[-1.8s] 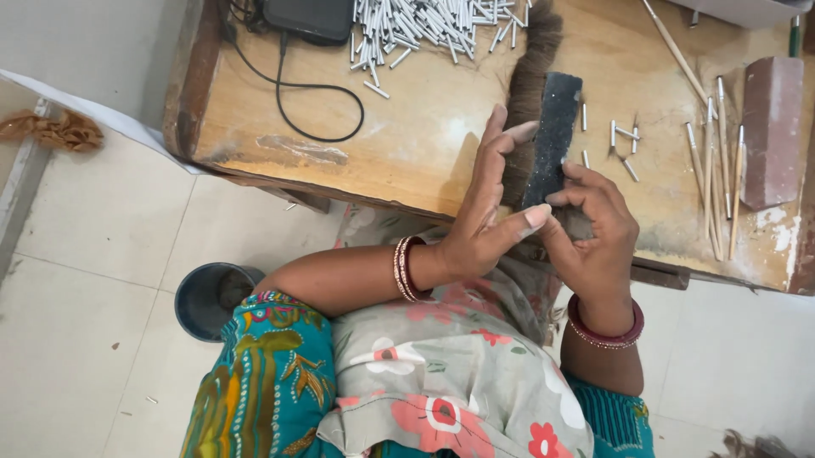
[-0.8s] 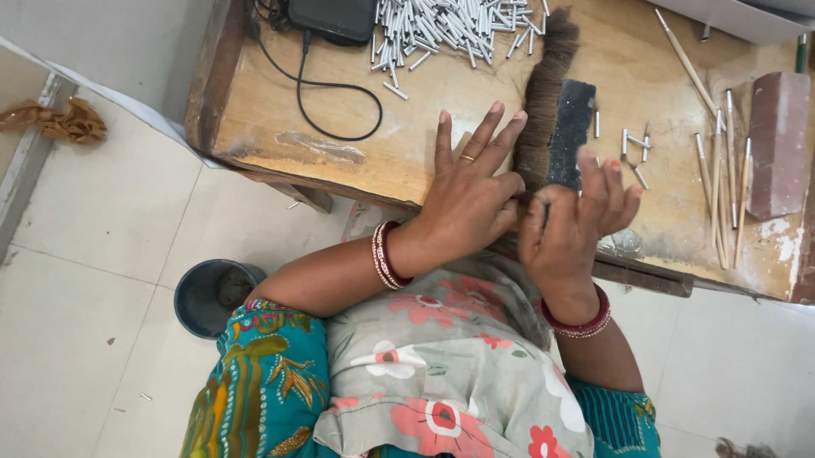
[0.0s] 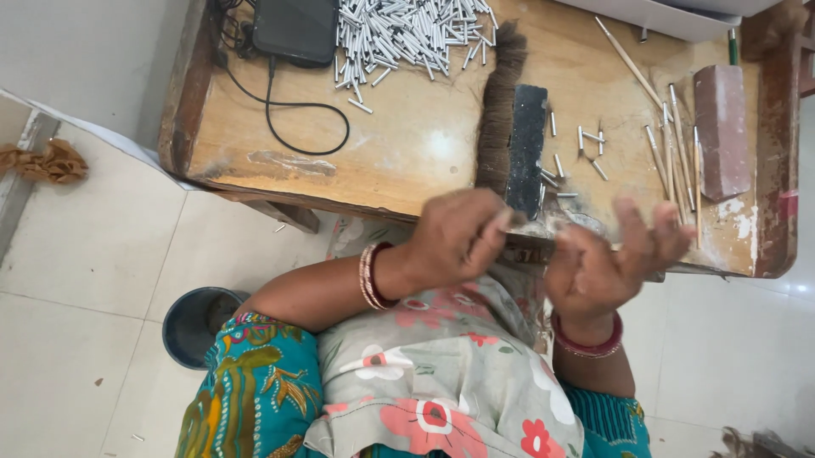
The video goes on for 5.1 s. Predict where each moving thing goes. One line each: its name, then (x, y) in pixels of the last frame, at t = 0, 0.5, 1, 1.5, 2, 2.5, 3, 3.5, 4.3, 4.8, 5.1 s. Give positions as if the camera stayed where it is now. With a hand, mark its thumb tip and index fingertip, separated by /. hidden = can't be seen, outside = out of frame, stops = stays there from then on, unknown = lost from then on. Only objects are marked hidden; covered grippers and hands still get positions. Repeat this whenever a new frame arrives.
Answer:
small silver metal ferrule: hidden hidden hidden (547, 219) (540, 233) (537, 240) (537, 249) (536, 251) hidden hidden hidden
left hand: (505, 215)/(499, 217) (516, 235)/(511, 238) (392, 88)/(396, 74) (539, 214)/(543, 210) (521, 219)/(529, 218) (519, 234)/(526, 230) (523, 242)/(527, 239) (518, 243)/(521, 241) (530, 213)/(510, 145) (467, 204)/(474, 169) (490, 211)/(484, 197)
right hand: (552, 240)/(550, 237) (515, 237)/(527, 231) (579, 233)/(585, 228) (563, 242)/(560, 229) (556, 250)/(567, 243) (538, 257)/(566, 248) (536, 245)/(549, 243) (535, 248)/(549, 250) (530, 208)/(541, 194) (494, 204)/(499, 212) (503, 199)/(511, 197)

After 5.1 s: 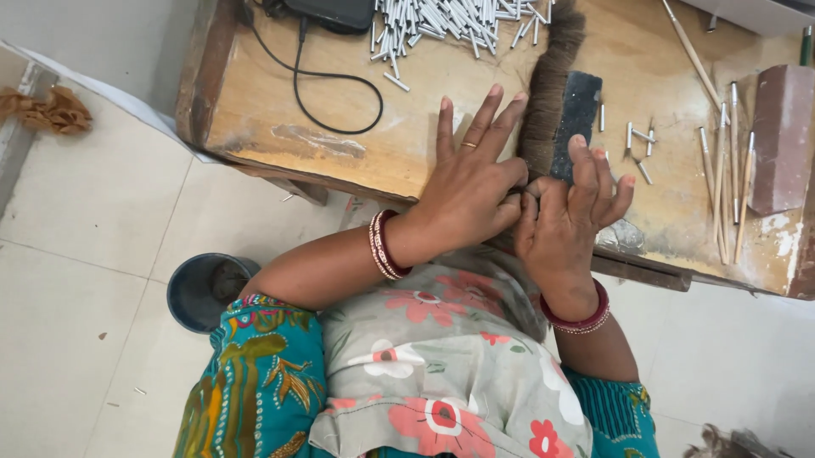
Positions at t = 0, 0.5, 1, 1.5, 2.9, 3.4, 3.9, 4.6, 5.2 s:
small silver metal ferrule: hidden hidden hidden hidden (590, 234) (587, 243) (585, 251) (580, 254) hidden
left hand: (514, 204)/(509, 189) (545, 228)/(536, 209) (551, 250)/(543, 245) (557, 247)/(546, 245) (574, 219)/(581, 219) (569, 234)/(577, 229) (566, 246)/(570, 241) (563, 249)/(569, 247) (522, 211)/(548, 155)
right hand: (528, 191)/(536, 190) (569, 229)/(581, 236) (575, 252)/(576, 249) (548, 251)/(567, 232) (615, 257)/(610, 242) (595, 262)/(615, 261) (584, 251)/(608, 256) (575, 250)/(593, 252) (581, 208)/(604, 190)

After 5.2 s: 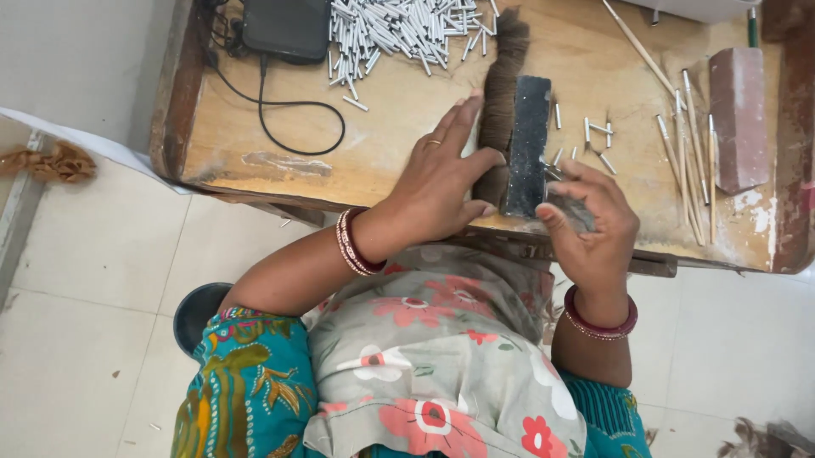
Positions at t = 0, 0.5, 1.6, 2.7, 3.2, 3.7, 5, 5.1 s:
left hand: (486, 214)/(501, 159) (452, 194)/(443, 125) (504, 225)/(485, 225) (500, 227)/(498, 232) (386, 76)/(387, 74) (386, 65)/(390, 56) (513, 232)/(518, 230) (512, 235)/(519, 232)
right hand: (537, 204)/(556, 184) (498, 218)/(514, 213) (517, 230)/(535, 224) (508, 225)/(518, 223) (585, 238)/(592, 226) (579, 236)/(588, 227) (536, 244)/(559, 243) (536, 242)/(551, 244)

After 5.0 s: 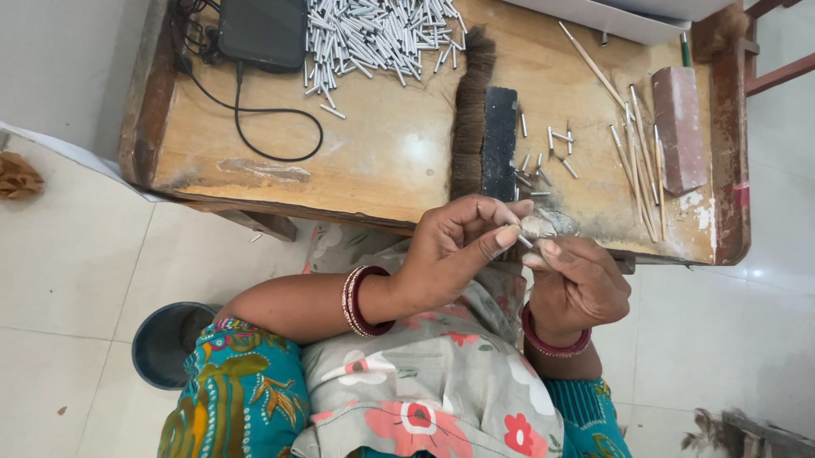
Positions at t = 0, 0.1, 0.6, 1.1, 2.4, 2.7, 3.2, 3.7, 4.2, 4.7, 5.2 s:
small silver metal ferrule: hidden hidden hidden hidden hidden hidden hidden hidden hidden (519, 209) (525, 235)
left hand: (506, 234)/(511, 231) (505, 236)/(512, 233) (502, 237)/(511, 232) (473, 211)/(479, 144) (463, 213)/(456, 204) (480, 227)/(471, 207) (503, 243)/(490, 243) (498, 241)/(492, 244) (383, 83)/(386, 80) (508, 209)/(512, 199) (507, 222)/(516, 224)
right hand: (528, 245)/(550, 244) (528, 243)/(543, 245) (521, 240)/(536, 240) (528, 198)/(546, 174) (479, 201)/(486, 204) (513, 230)/(524, 230) (511, 240)/(511, 239) (500, 240)/(510, 235) (568, 239)/(572, 233) (545, 240)/(543, 229) (540, 252)/(547, 240)

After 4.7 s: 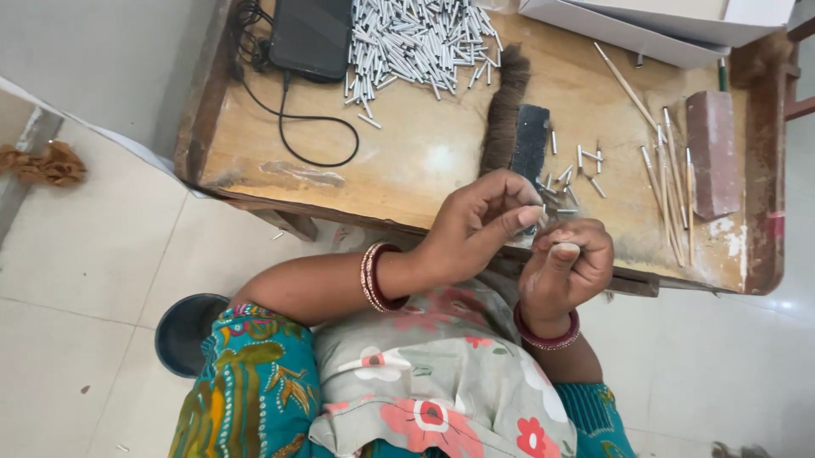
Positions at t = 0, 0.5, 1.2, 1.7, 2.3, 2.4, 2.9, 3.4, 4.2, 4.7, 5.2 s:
small silver metal ferrule: (541, 218) (545, 244) (539, 253) (535, 252) hidden hidden hidden hidden hidden hidden hidden
left hand: (530, 216)/(534, 207) (528, 229)/(536, 232) (522, 246)/(526, 244) (519, 246)/(529, 244) (455, 190)/(463, 127) (449, 173)/(437, 117) (481, 219)/(476, 208) (509, 225)/(502, 204) (516, 248)/(514, 245) (488, 180)/(480, 168) (437, 130)/(457, 112)
right hand: (566, 250)/(563, 239) (560, 261)/(567, 250) (542, 257)/(566, 255) (537, 245)/(547, 248) (512, 225)/(531, 217) (498, 224)/(510, 215) (497, 211)/(503, 212) (537, 235)/(548, 237) (518, 269)/(527, 227) (565, 243)/(568, 236) (585, 245)/(591, 237)

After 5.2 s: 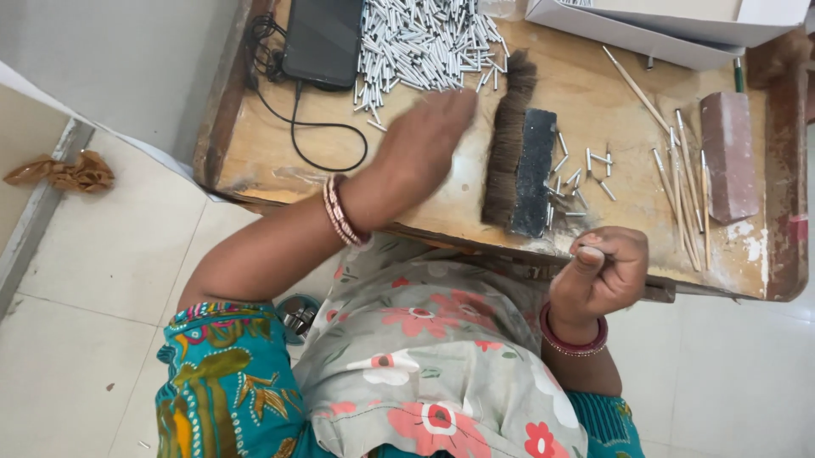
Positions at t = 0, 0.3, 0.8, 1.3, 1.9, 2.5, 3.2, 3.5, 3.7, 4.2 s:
small silver metal ferrule: hidden (553, 231) (547, 247) (546, 252) (543, 255) (541, 253) (550, 219) hidden hidden hidden
left hand: (440, 135)/(460, 118) (539, 222)/(545, 217) (529, 232)/(535, 231) (528, 244)/(532, 242) (527, 251)/(535, 247) (526, 244)/(529, 242) (520, 216)/(522, 200) (491, 230)/(510, 175) (514, 237)/(520, 166) (486, 202)/(506, 146)
right hand: (587, 251)/(593, 243) (577, 256)/(576, 245) (557, 262)/(573, 257) (556, 256)/(569, 259) (544, 252)/(560, 252) (528, 257)/(554, 245) (553, 227)/(563, 227) (545, 215)/(561, 201) (533, 221)/(544, 214) (581, 243)/(569, 166)

